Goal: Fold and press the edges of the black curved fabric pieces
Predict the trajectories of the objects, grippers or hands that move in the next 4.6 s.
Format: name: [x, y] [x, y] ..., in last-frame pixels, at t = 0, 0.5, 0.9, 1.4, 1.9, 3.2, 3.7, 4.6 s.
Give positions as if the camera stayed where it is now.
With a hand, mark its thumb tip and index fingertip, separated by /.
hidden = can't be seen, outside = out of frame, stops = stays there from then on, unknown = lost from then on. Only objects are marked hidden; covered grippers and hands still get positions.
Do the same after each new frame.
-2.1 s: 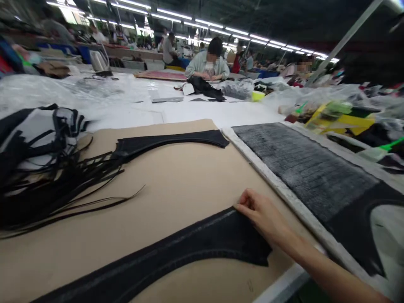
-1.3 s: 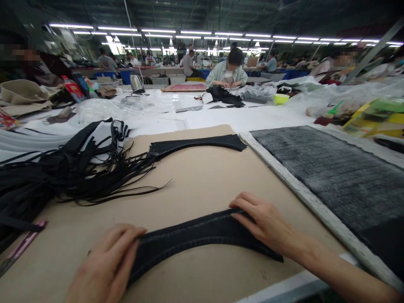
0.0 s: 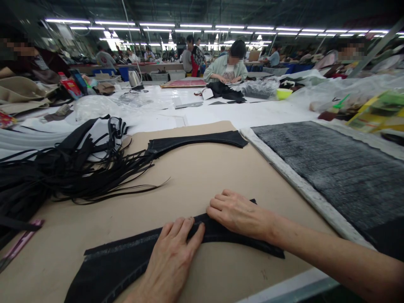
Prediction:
black curved fabric piece: [206, 229] [206, 229] [206, 229] [194, 229] [187, 232] [183, 232] stops
left hand: [188, 235]/[205, 224] [189, 235]/[204, 226] [187, 239]/[204, 225] [182, 251]/[195, 231] [181, 253]/[191, 232] stops
right hand: [212, 214]/[216, 218] [212, 216]/[216, 219] [213, 219]/[214, 220] [199, 222]/[200, 221] [190, 223]/[192, 228] [186, 224]/[190, 229] stops

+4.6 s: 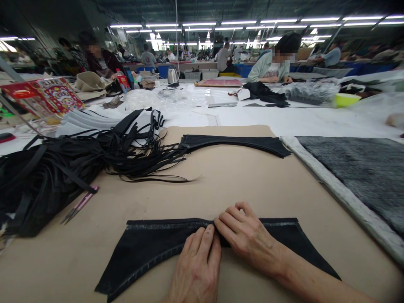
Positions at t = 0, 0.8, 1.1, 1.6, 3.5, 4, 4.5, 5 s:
black curved fabric piece: [215, 230] [209, 238] [209, 240] [211, 241] [217, 240] [210, 241] [195, 238] [198, 241]
left hand: [211, 251]/[219, 235] [186, 243]/[199, 225] [186, 246]/[200, 228] [189, 246]/[207, 229] [160, 248]/[191, 230] [158, 251]/[187, 229] [121, 226]/[131, 220] [125, 228]/[131, 228]
right hand: [220, 225]/[220, 230] [225, 234]/[214, 226] [229, 238]/[215, 227] [229, 243]/[212, 231] [299, 252]/[272, 228] [276, 245]/[245, 228] [255, 223]/[244, 208] [158, 224]/[156, 226]

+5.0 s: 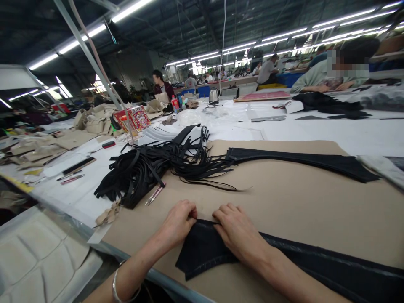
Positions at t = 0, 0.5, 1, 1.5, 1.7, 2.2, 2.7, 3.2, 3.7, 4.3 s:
black curved fabric piece: [259, 250] [257, 249] [260, 249] [265, 251] [266, 251] [270, 251] [264, 249] [263, 249] [263, 249] [267, 247]
left hand: [191, 219]/[195, 220] [193, 218]/[200, 221] [194, 220]/[199, 224] [196, 228]/[201, 222] [186, 223]/[196, 218] [199, 235]/[213, 223] [200, 238]/[215, 227] [203, 236]/[218, 228] [195, 233]/[211, 224] [223, 239]/[237, 224]
right hand: [218, 223]/[216, 225] [217, 224]/[212, 226] [219, 229]/[216, 232] [217, 233]/[216, 234] [218, 234]/[215, 233] [218, 233]/[215, 231] [239, 238]/[237, 238] [243, 239]/[238, 237] [243, 240]/[238, 236] [255, 238]/[254, 240]

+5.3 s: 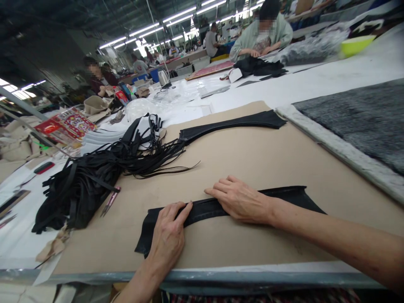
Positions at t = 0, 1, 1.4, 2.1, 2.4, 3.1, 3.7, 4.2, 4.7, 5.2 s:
black curved fabric piece: [211, 207] [217, 208] [218, 208] [218, 208] [218, 209] [216, 210] [216, 211] [217, 211] [220, 211] [221, 211]
left hand: [179, 217]/[192, 203] [200, 208]/[210, 200] [199, 210]/[210, 201] [199, 216]/[212, 206] [197, 218]/[211, 205] [199, 219]/[211, 205] [201, 218]/[211, 205] [198, 220]/[211, 205] [198, 218]/[213, 204] [199, 220]/[216, 208]
right hand: [219, 200]/[208, 196] [223, 203]/[217, 202] [229, 203]/[222, 203] [230, 205]/[223, 203] [220, 201]/[223, 202] [214, 204]/[218, 206] [213, 201]/[217, 203] stops

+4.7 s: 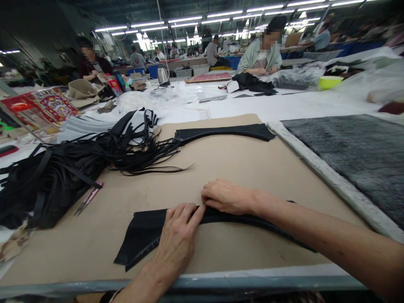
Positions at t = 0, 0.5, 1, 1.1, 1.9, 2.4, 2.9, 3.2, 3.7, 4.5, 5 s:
left hand: [189, 221]/[205, 206] [190, 223]/[207, 211] [194, 224]/[207, 210] [193, 227]/[206, 212] [192, 229]/[204, 212] [192, 230]/[204, 215] [185, 218]/[201, 208] [185, 218]/[203, 208] [185, 224]/[202, 211] [187, 222]/[206, 209] [189, 221]/[209, 207]
right hand: [208, 201]/[207, 206] [207, 202]/[207, 205] [209, 206]/[205, 207] [208, 206]/[207, 207] [208, 208]/[206, 209] [210, 210]/[205, 211] [212, 212]/[205, 215] [213, 213]/[204, 215] [215, 217]/[207, 215] [221, 215]/[213, 213] [228, 212]/[221, 211]

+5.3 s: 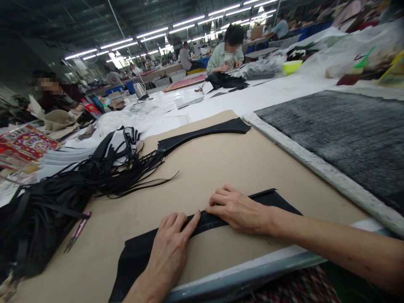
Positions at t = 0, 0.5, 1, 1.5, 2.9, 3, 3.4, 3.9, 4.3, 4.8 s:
black curved fabric piece: [203, 222] [211, 223] [213, 224] [219, 222] [228, 218] [231, 217] [239, 216] [245, 216] [245, 216] [239, 218]
left hand: [181, 231]/[200, 211] [197, 233]/[210, 217] [195, 238]/[209, 220] [195, 238]/[209, 220] [206, 227]/[225, 214] [209, 225]/[228, 212] [214, 223]/[233, 211] [222, 222]/[242, 208] [224, 223]/[241, 208] [226, 222]/[241, 208]
right hand: [215, 213]/[209, 215] [217, 216]/[211, 212] [219, 215]/[218, 216] [240, 210]/[234, 208] [259, 207]/[248, 204] [262, 206]/[250, 203] [281, 201]/[261, 198] [305, 200]/[274, 185] [303, 212]/[266, 195] [298, 208]/[268, 196]

